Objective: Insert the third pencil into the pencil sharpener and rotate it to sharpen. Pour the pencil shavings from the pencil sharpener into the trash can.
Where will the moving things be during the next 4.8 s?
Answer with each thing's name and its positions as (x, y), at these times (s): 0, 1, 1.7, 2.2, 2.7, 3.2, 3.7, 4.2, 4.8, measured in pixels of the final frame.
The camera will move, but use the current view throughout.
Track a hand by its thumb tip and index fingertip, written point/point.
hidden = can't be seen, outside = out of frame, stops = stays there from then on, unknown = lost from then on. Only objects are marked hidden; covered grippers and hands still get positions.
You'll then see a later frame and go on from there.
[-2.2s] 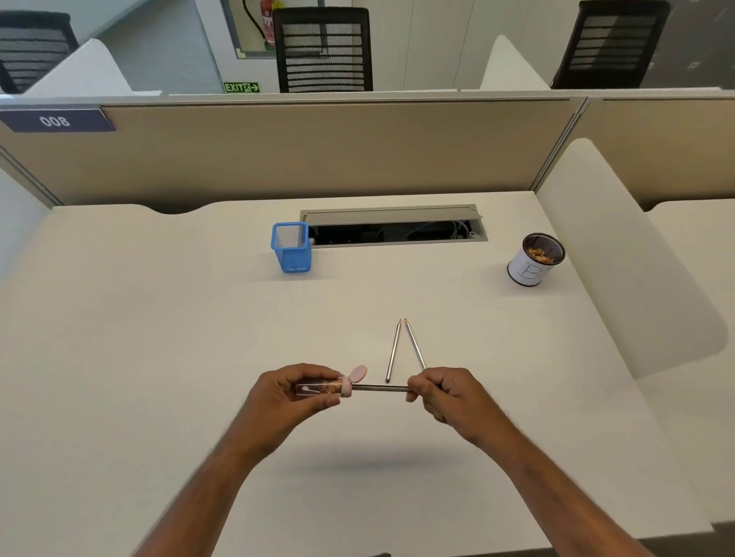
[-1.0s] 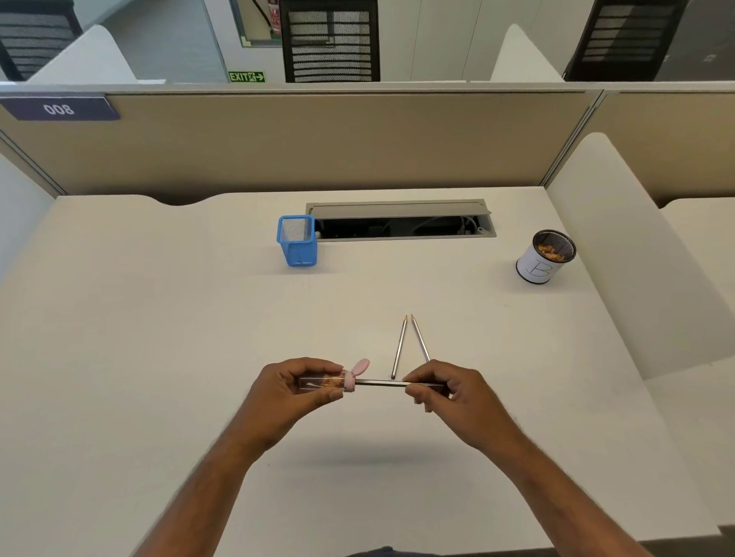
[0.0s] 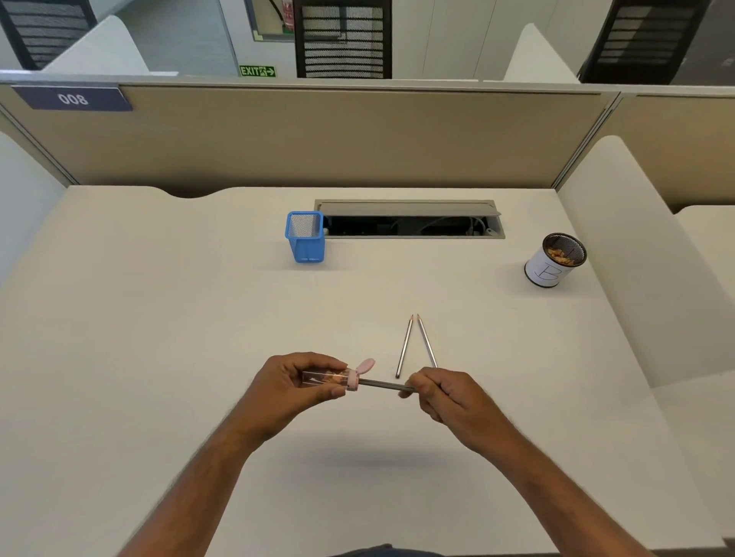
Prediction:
pink and clear pencil sharpener: (334, 378) (331, 379) (332, 378) (312, 369) (315, 385) (323, 397) (328, 398) (357, 389) (371, 376)
silver and black pencil: (393, 386) (389, 387) (390, 390) (398, 384) (427, 363) (438, 335) (435, 336) (439, 343) (439, 343)
left hand: (341, 391)/(344, 369) (338, 392)/(342, 369) (334, 393)/(343, 369) (321, 381)/(321, 359) (319, 395)/(320, 383) (331, 402)/(330, 388) (339, 404)/(336, 390) (363, 392)/(362, 381) (368, 380)/(369, 371)
right hand: (415, 375)/(404, 395) (405, 382)/(402, 398) (408, 380)/(404, 403) (416, 382)/(411, 401) (436, 376)/(438, 382) (447, 344)/(451, 350) (440, 346)/(451, 349) (371, 397)/(371, 351) (377, 374)/(380, 365)

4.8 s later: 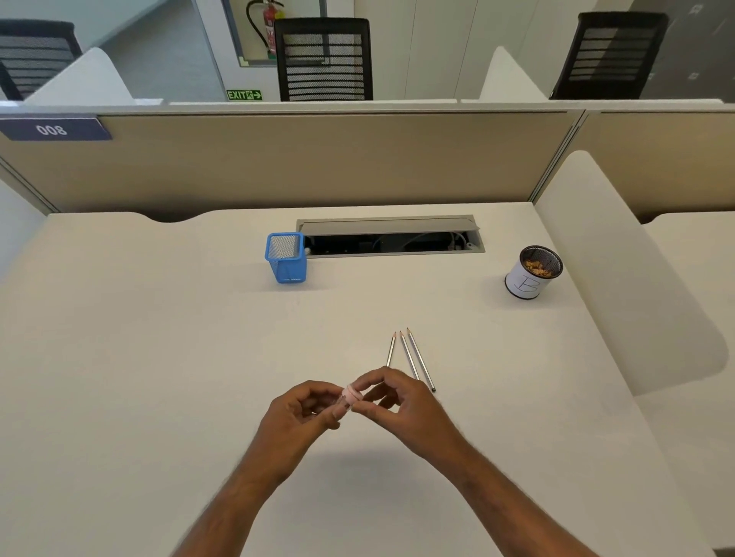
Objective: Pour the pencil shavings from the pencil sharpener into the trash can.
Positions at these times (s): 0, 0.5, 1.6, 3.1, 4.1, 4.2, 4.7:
pink and clear pencil sharpener: (347, 399) (353, 396) (487, 280) (552, 251) (552, 261) stops
left hand: (344, 403)/(345, 394) (353, 390)/(349, 378) (491, 271)/(490, 270) (550, 241)/(549, 241) (541, 253)/(544, 248) (542, 254)/(545, 249) (536, 245)/(535, 244)
right hand: (352, 397)/(356, 388) (359, 388)/(359, 369) (495, 286)/(490, 276) (571, 259)/(563, 253) (559, 265)/(564, 260) (561, 262)/(565, 256) (555, 265)/(563, 257)

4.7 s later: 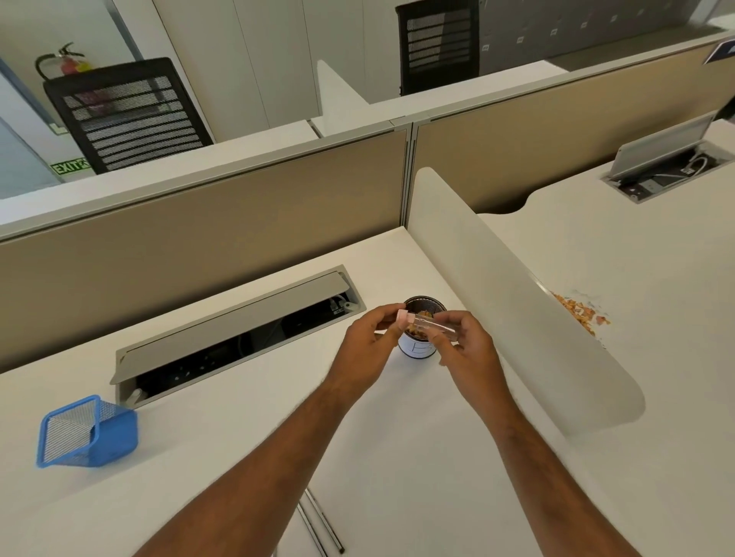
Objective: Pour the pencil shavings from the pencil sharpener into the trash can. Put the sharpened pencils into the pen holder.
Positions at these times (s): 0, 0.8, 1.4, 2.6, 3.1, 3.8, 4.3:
pink and clear pencil sharpener: (424, 323) (377, 422) (344, 513) (375, 479) stops
silver and black pencil: (278, 540) (278, 540) (278, 540) (283, 516) (264, 528) (64, 512) (28, 427)
left hand: (402, 313)/(404, 305) (350, 424)/(356, 409) (328, 521)/(336, 514) (268, 543)/outside outside (41, 548)/outside (7, 457)/(6, 465)
right hand: (432, 329)/(436, 318) (379, 438)/(375, 415) (348, 531)/(344, 502) (367, 496)/(391, 493) (368, 498)/(394, 486) outside outside/(214, 516)

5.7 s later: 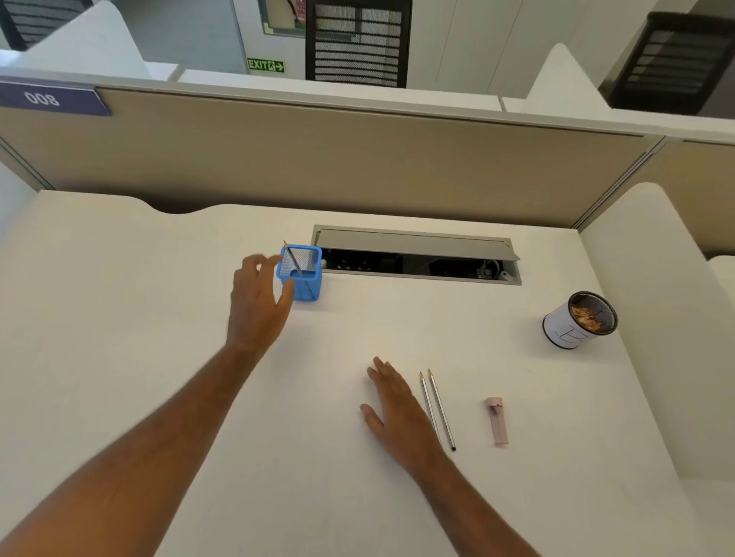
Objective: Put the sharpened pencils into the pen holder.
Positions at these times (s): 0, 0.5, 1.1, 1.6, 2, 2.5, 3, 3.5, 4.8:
silver and black pencil: (442, 409) (438, 399) (446, 393) (365, 281) (313, 244) (308, 271) stops
silver and black pencil: (430, 409) (430, 409) (430, 409) (430, 409) (430, 409) (430, 410) (430, 411) (430, 412) (324, 243)
left hand: (288, 285)/(277, 262) (323, 396)/(311, 366) (326, 412)/(312, 374) stops
right hand: (365, 404)/(368, 370) (444, 404)/(451, 410) (445, 394)/(452, 404) (363, 281)/(366, 274) (317, 236)/(319, 241) (309, 262)/(313, 259) (344, 299)/(353, 282) (428, 396)/(447, 410) (327, 242)/(331, 241)

